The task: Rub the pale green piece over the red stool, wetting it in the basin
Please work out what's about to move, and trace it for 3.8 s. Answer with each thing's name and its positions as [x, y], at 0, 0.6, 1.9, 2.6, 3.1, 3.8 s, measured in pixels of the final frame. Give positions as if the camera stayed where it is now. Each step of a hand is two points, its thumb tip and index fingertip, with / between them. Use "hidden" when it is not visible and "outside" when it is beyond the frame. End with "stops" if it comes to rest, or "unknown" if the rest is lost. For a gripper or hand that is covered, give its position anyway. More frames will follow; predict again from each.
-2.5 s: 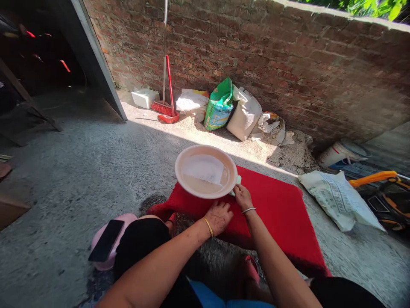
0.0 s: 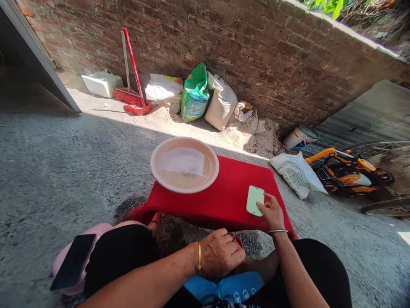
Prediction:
pale green rectangular piece: [255, 201] [223, 202] [258, 184] [241, 173] [254, 168] hidden
left hand: [239, 257]/[239, 252] [218, 213]/[224, 206] [211, 219]/[218, 201] [209, 218]/[221, 201] [215, 222]/[221, 201] [216, 224]/[223, 202]
right hand: [254, 200]/[258, 194] [222, 204]/[228, 192] [255, 192]/[256, 186] [240, 182]/[241, 175] [252, 174]/[254, 168] unknown

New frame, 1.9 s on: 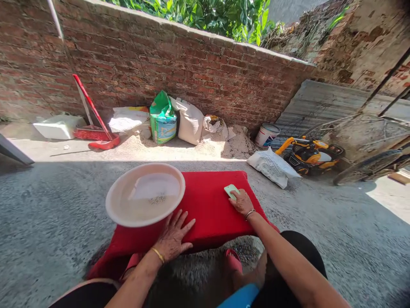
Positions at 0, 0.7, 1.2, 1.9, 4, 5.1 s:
pale green rectangular piece: [231, 192] [213, 185] [224, 177] hidden hidden [239, 201]
left hand: [189, 244]/[194, 222] [188, 243]/[197, 220] [193, 246]/[197, 220] [195, 248]/[198, 221] [193, 246]/[197, 221] [198, 251]/[204, 233]
right hand: [230, 200]/[230, 194] [214, 194]/[214, 187] [223, 183]/[225, 177] unknown

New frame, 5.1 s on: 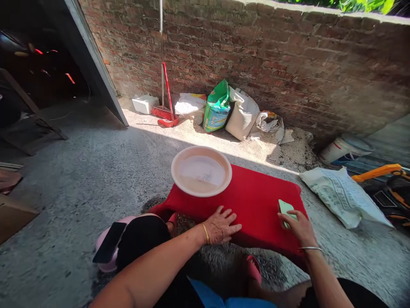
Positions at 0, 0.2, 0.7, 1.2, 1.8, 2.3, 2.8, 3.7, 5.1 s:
pale green rectangular piece: [287, 213] [248, 199] [226, 193] [248, 204] [279, 223] [237, 218] [316, 245] [308, 229] [257, 186]
left hand: [231, 238]/[240, 225] [237, 245]/[243, 238] [230, 235]/[236, 233] [239, 258]/[241, 254] [234, 254]/[237, 250] [228, 218]/[233, 218] [230, 222]/[236, 222] [228, 223]/[233, 222] [264, 197]/[259, 185]
right hand: [279, 212]/[286, 213] [242, 200]/[248, 199] [222, 195]/[225, 193] [246, 208]/[248, 206] [277, 225]/[280, 224] [239, 221]/[239, 218] [319, 249]/[319, 248] [311, 234]/[311, 231] [278, 242]/[266, 229]

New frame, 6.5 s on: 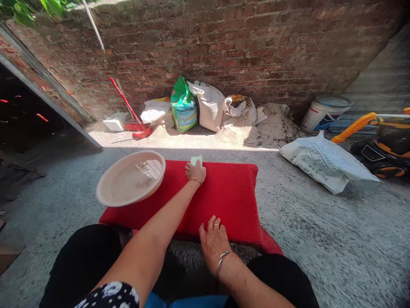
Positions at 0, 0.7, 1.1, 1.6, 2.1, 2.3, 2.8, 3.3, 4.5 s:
pale green rectangular piece: [196, 163] [179, 167] [241, 187] [173, 184] [256, 208] [200, 198] [245, 218] [175, 190] [169, 221]
left hand: [202, 166]/[199, 160] [186, 170]/[181, 163] [244, 198]/[242, 184] [182, 190]/[177, 181] [266, 226]/[260, 205] [205, 210]/[202, 194] [250, 236]/[245, 216] [184, 197]/[179, 187] [175, 235]/[172, 217]
right hand: [207, 239]/[202, 225] [207, 238]/[202, 225] [205, 243]/[202, 227] [220, 220]/[220, 217] [255, 200]/[256, 200] [253, 203]/[253, 204] [251, 202]/[251, 202] [258, 206]/[257, 206] [244, 213]/[245, 211]

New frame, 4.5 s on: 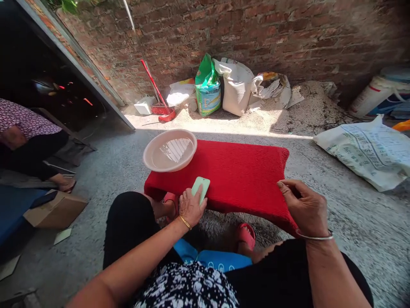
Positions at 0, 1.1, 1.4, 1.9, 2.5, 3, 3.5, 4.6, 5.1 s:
pale green rectangular piece: [200, 189] [189, 186] [186, 179] [211, 170] [208, 162] [288, 213] [284, 198] [284, 194] [282, 201]
left hand: [205, 200]/[202, 186] [189, 195]/[188, 182] [191, 187]/[189, 176] [215, 181]/[212, 169] [215, 170]/[210, 161] [297, 222]/[288, 202] [286, 215]/[283, 196] [284, 209]/[281, 191] [286, 217]/[281, 196]
right hand: [280, 184]/[279, 183] [266, 188]/[266, 187] [265, 190]/[264, 190] [262, 190]/[260, 190] [263, 191]/[260, 190] [280, 184]/[278, 184] [299, 183]/[298, 184] [303, 186]/[301, 186] [307, 184]/[303, 185]

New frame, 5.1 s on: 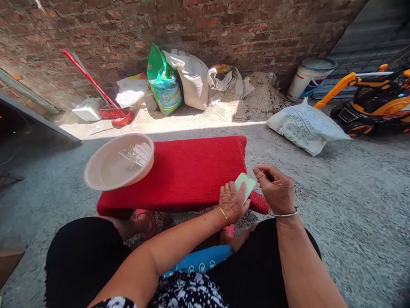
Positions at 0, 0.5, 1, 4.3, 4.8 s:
pale green rectangular piece: [244, 187] [211, 189] [254, 211] hidden [194, 143]
left hand: [249, 200]/[243, 182] [216, 201]/[214, 186] [256, 225]/[254, 208] [172, 200]/[173, 183] [166, 200]/[171, 184]

